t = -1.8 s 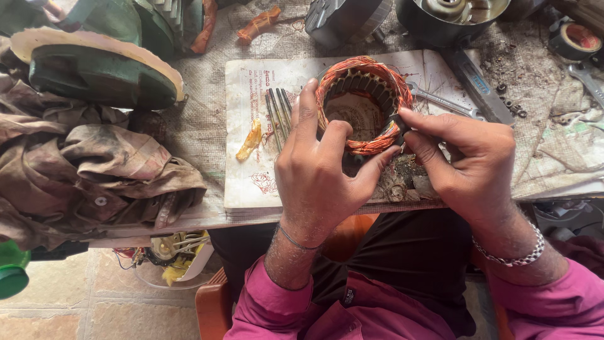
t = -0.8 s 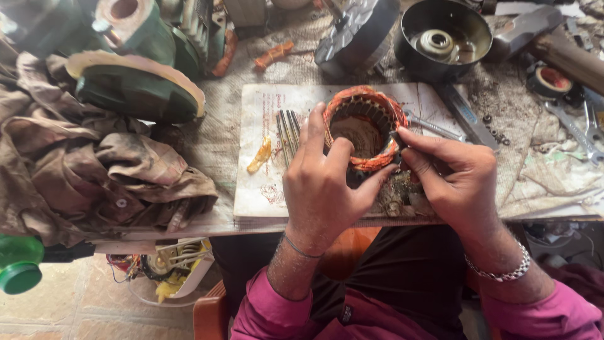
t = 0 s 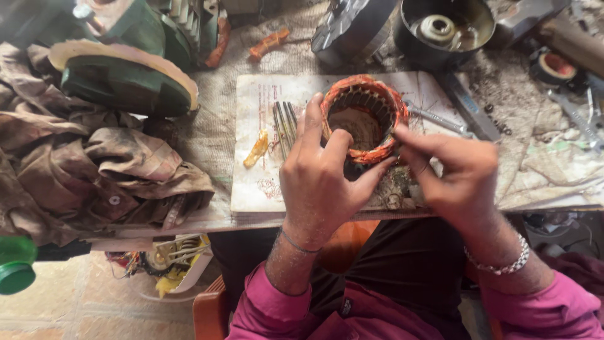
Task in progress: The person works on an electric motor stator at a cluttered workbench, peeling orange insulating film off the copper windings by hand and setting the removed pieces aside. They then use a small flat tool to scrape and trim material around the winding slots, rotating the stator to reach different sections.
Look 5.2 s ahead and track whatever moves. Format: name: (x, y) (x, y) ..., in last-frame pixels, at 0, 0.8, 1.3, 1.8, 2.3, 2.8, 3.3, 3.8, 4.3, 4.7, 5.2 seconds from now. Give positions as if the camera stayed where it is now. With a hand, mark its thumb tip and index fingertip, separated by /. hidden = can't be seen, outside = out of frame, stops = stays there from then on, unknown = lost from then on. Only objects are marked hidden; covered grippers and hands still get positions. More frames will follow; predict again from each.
small flat dark scraping blade: (395, 138) (389, 142) (386, 142) stops
left hand: (386, 160)/(347, 140) (388, 153)/(378, 139) (386, 150)/(380, 147) (386, 151)/(382, 147) (389, 148)/(379, 150) (385, 155)/(378, 147) (384, 153)/(378, 146) (383, 153)/(375, 141) (382, 151)/(377, 133) (385, 149)/(379, 129) (385, 149)/(380, 127)
right hand: (401, 148)/(400, 128) (400, 159)/(405, 147) (398, 160)/(403, 146) (398, 161)/(402, 149) (397, 157)/(405, 146) (397, 161)/(402, 151) (396, 164)/(398, 152) (395, 165)/(399, 152) (395, 161)/(400, 150) stops

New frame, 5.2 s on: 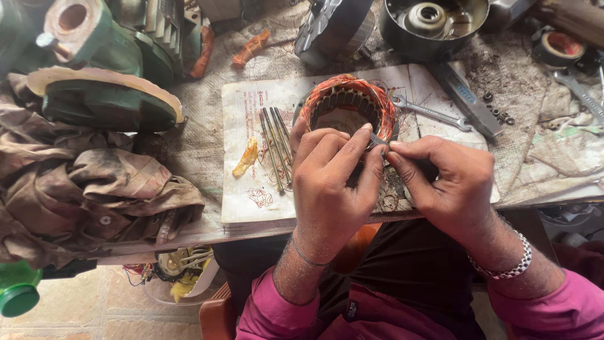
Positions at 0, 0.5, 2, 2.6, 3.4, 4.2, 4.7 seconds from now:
small flat dark scraping blade: (378, 141) (379, 138) (379, 138) (377, 142) (377, 141) (387, 135) (391, 128)
left hand: (378, 149)/(371, 126) (379, 145)/(372, 122) (377, 150)/(371, 128) (374, 151)/(371, 132) (375, 150)/(371, 129) (371, 155)/(369, 125) (380, 154)/(372, 156)
right hand: (393, 155)/(399, 146) (391, 152)/(397, 146) (391, 155)/(395, 144) (392, 160)/(396, 148) (390, 159)/(393, 147) (395, 151)/(408, 143) (402, 141)/(402, 125)

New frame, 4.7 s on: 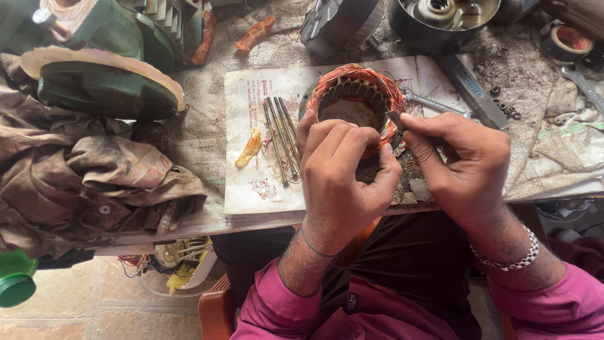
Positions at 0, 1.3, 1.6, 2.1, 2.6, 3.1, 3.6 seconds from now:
small flat dark scraping blade: (396, 121) (397, 120) (397, 120) (395, 124) (394, 123) (393, 125) (429, 111)
left hand: (385, 147)/(377, 148) (389, 150)/(377, 152) (388, 148)/(376, 152) (387, 148)/(376, 152) (388, 148)/(376, 152) (388, 150)/(377, 153) (401, 142)/(378, 141)
right hand: (407, 135)/(407, 118) (407, 132)/(408, 120) (409, 134)/(409, 120) (407, 138)/(406, 124) (406, 137)/(404, 125) (404, 138)/(404, 126) (440, 121)/(441, 116)

